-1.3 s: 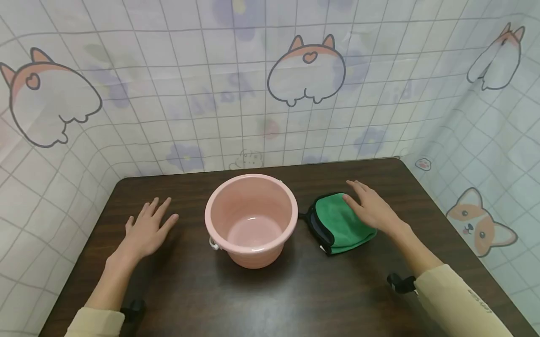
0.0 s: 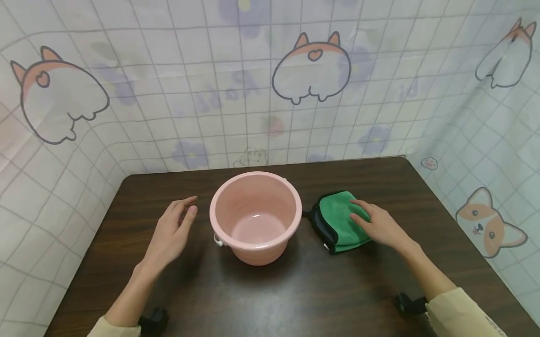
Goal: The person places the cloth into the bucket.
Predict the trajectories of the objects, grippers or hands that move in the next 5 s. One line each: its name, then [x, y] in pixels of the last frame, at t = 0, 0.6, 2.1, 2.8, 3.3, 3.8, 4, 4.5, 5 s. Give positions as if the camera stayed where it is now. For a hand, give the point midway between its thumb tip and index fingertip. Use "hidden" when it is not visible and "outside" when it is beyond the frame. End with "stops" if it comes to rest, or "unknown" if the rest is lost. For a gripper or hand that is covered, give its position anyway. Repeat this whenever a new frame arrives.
green cloth with black trim: [341, 221] [341, 221] [341, 217] [341, 210] [346, 199] [347, 190] [348, 186] [347, 175] [343, 164]
left hand: [199, 201] [208, 205] [217, 206] stops
right hand: [347, 206] [351, 212] [350, 205] [348, 194] [350, 183] [352, 174] [353, 170] [353, 158] [352, 147]

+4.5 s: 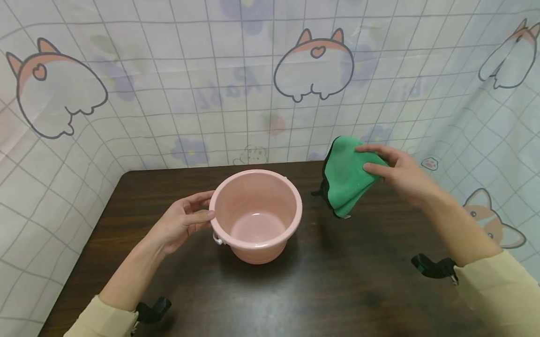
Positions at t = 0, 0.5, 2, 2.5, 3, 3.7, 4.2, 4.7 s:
green cloth with black trim: [348, 174] [345, 163] [325, 141] [308, 141] [293, 149] [281, 166] [276, 180] [271, 190]
right hand: [355, 157] [354, 146] [338, 124] [323, 124] [306, 131] [291, 147] [281, 161] [275, 173]

